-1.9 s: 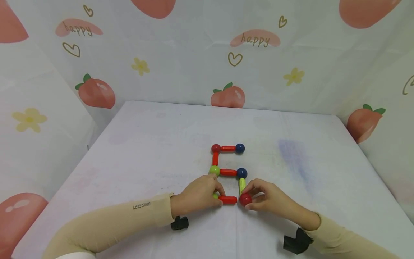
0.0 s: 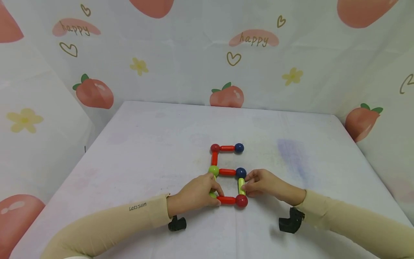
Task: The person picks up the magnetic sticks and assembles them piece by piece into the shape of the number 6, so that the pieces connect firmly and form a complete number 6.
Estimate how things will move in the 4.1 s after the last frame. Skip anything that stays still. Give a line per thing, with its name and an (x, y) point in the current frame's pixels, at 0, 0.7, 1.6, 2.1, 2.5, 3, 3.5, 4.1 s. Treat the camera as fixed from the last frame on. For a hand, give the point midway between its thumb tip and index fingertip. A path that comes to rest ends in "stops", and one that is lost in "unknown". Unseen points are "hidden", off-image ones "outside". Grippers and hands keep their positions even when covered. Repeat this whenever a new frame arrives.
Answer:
right hand: (241, 187) (241, 186) (240, 185) (245, 169) (243, 145) (236, 146) (236, 149) (236, 150)

